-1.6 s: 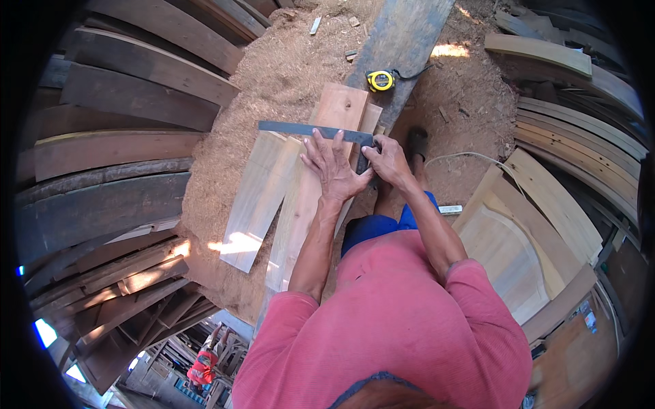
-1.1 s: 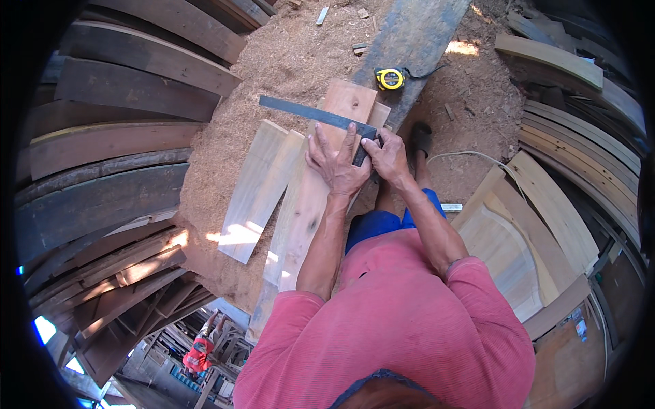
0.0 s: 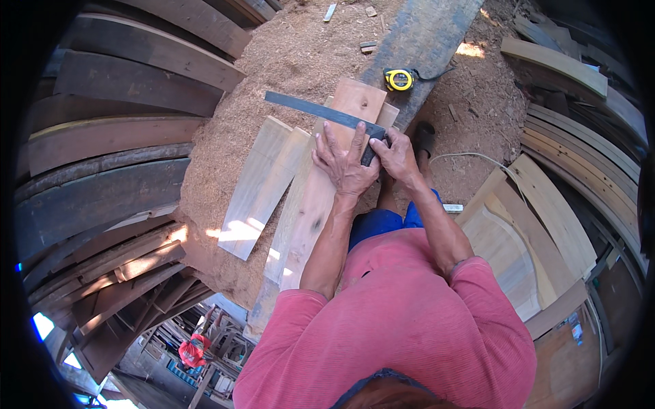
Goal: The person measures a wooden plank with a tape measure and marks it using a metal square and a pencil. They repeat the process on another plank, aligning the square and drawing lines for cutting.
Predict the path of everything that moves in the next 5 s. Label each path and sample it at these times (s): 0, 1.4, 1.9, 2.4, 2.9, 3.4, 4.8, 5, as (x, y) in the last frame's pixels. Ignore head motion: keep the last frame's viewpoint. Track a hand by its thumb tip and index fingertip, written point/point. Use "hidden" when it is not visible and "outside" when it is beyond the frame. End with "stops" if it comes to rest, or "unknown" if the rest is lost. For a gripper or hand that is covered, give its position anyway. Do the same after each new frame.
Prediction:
metal try square with black handle: (336, 116) (334, 117) (328, 134) (329, 135) (326, 144) (328, 135) stops
black pencil: hidden (387, 110) (386, 112) (379, 152) (376, 160) (379, 154) stops
left hand: (375, 152)/(364, 123) (379, 159)/(368, 127) (374, 175)/(364, 146) (373, 174)/(361, 147) (367, 181)/(345, 148) (366, 169)/(358, 142) (366, 168)/(358, 141) unknown
right hand: (375, 142)/(377, 139) (383, 116)/(382, 112) (379, 112)/(378, 107) (369, 161)/(369, 152) (364, 168)/(367, 166) (364, 161)/(365, 158) stops

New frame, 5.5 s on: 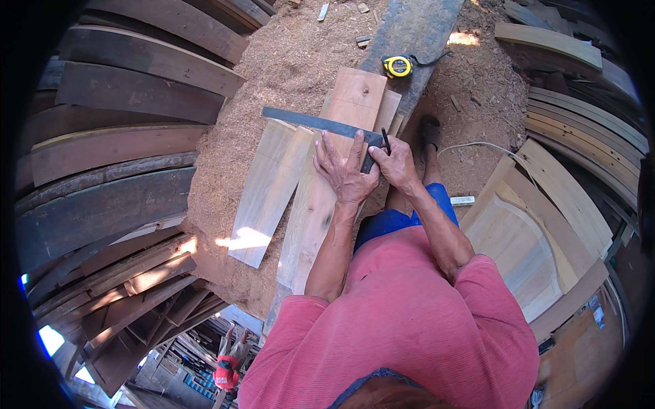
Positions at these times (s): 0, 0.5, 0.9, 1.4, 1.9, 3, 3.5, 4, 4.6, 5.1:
black pencil: (386, 141) (386, 142) (390, 141) (379, 115) (348, 117) (387, 124) (389, 145) (390, 142) (391, 139) (407, 124)
right hand: (372, 150)/(372, 146) (372, 150)/(372, 147) (379, 147)/(379, 144) (376, 118)/(372, 109) (347, 118)/(342, 116) (381, 126)/(381, 124) (380, 147)/(377, 147) (380, 145)/(376, 145) (381, 143)/(378, 145) (394, 126)/(395, 122)

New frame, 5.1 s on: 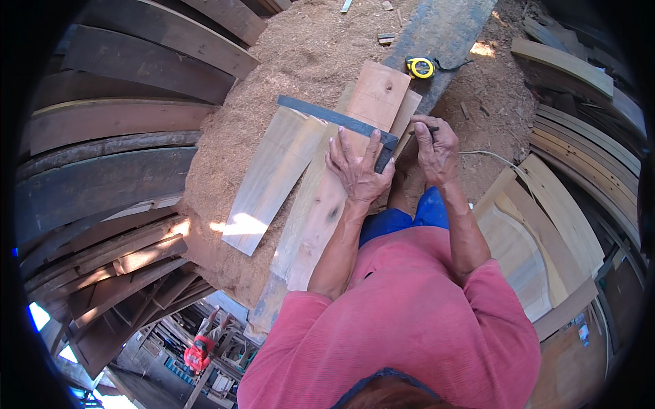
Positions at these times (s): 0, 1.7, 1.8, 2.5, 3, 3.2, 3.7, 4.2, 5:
metal try square with black handle: (347, 122) (503, 80) (503, 81) (448, 128) (435, 130) (445, 127) (400, 147) (377, 152) (400, 149)
black pencil: (426, 126) (528, 118) (528, 119) (444, 141) (433, 138) (443, 134) (406, 151) (408, 139) (411, 117)
reddish wooden plank: (346, 173) (352, 164) (351, 164) (329, 169) (324, 167) (344, 171) (351, 183) (354, 181) (358, 185)
left hand: (390, 161)/(380, 131) (353, 223)/(329, 182) (348, 222)/(325, 184) (311, 167)/(307, 164) (303, 169)/(305, 174) (322, 181)/(320, 173) (357, 178)/(345, 159) (338, 155)/(329, 142) (377, 167)/(380, 140)
right hand: (413, 126)/(413, 122) (526, 111)/(513, 112) (525, 112)/(514, 112) (421, 137)/(435, 139) (411, 136)/(427, 137) (419, 130)/(434, 134) (391, 153)/(395, 155) (420, 87)/(424, 75) (405, 122)/(404, 114)

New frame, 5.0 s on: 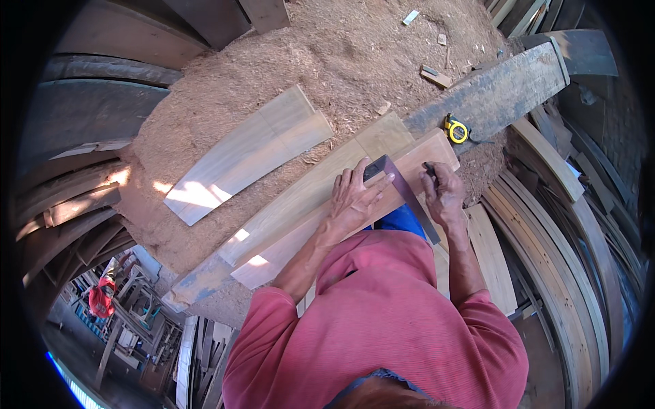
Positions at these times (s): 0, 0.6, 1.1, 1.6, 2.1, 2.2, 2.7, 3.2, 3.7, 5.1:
black pencil: (431, 173) (407, 182) (406, 181) (406, 184) (406, 183) (406, 183) (407, 182) (432, 178) (428, 178) (435, 205)
right hand: (424, 175)/(426, 166) (402, 187)/(404, 175) (401, 188)/(403, 174) (403, 189)/(405, 175) (404, 188)/(404, 175) (404, 189)/(404, 175) (406, 186)/(406, 173) (434, 179)/(429, 171) (430, 179)/(426, 173) (436, 205)/(433, 201)

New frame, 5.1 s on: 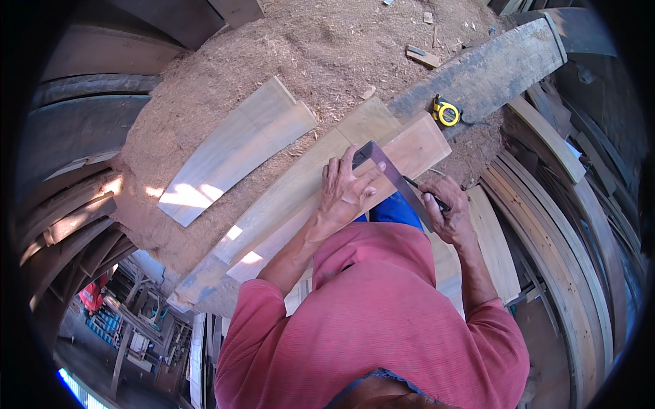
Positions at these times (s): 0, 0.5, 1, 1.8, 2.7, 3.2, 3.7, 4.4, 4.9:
metal try square with black handle: (398, 181) (393, 175) (394, 176) (385, 173) (387, 170) (387, 170) (390, 174) stops
black pencil: (426, 193) (402, 180) (413, 177) (389, 174) (390, 176) (391, 172) (400, 169) (400, 173) (410, 196)
right hand: (427, 194)/(424, 189) (408, 183)/(402, 172) (413, 181)/(409, 172) (389, 181)/(390, 168) (391, 181)/(387, 167) (393, 177)/(391, 165) (396, 175)/(397, 159) (396, 178)/(395, 161) (404, 196)/(403, 188)

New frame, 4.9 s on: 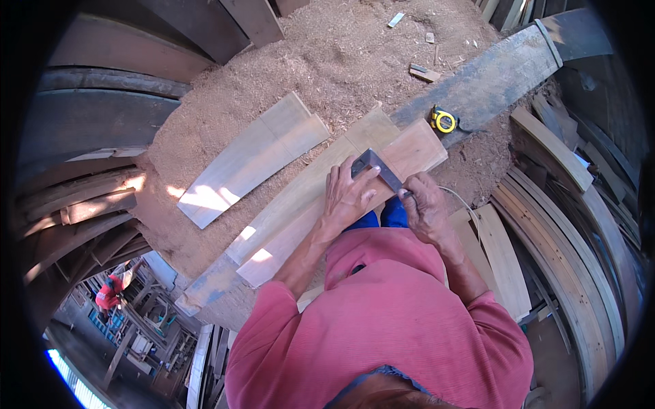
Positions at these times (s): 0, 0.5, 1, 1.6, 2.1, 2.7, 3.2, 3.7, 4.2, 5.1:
metal try square with black handle: (390, 178) (420, 192) (486, 174) (365, 157) (358, 144) stops
black pencil: (408, 194) (436, 182) (454, 197) (403, 198) (397, 186) (398, 187) (399, 187) (436, 183) (432, 192) (431, 203)
left hand: (370, 195)/(376, 172) (374, 227)/(358, 184) (336, 229)/(338, 188) (324, 226)/(324, 191) (375, 203)/(389, 176) (375, 201)/(391, 176) (375, 201)/(391, 177) (379, 206)/(396, 181) (384, 214)/(399, 188) (385, 212)/(399, 187)
right hand: (403, 194)/(402, 187) (420, 179)/(421, 190) (467, 180)/(460, 184) (388, 201)/(387, 197) (380, 190)/(378, 187) (381, 188)/(381, 186) (380, 188)/(381, 182) (428, 186)/(427, 177) (430, 191)/(425, 182) (425, 196)/(420, 191)

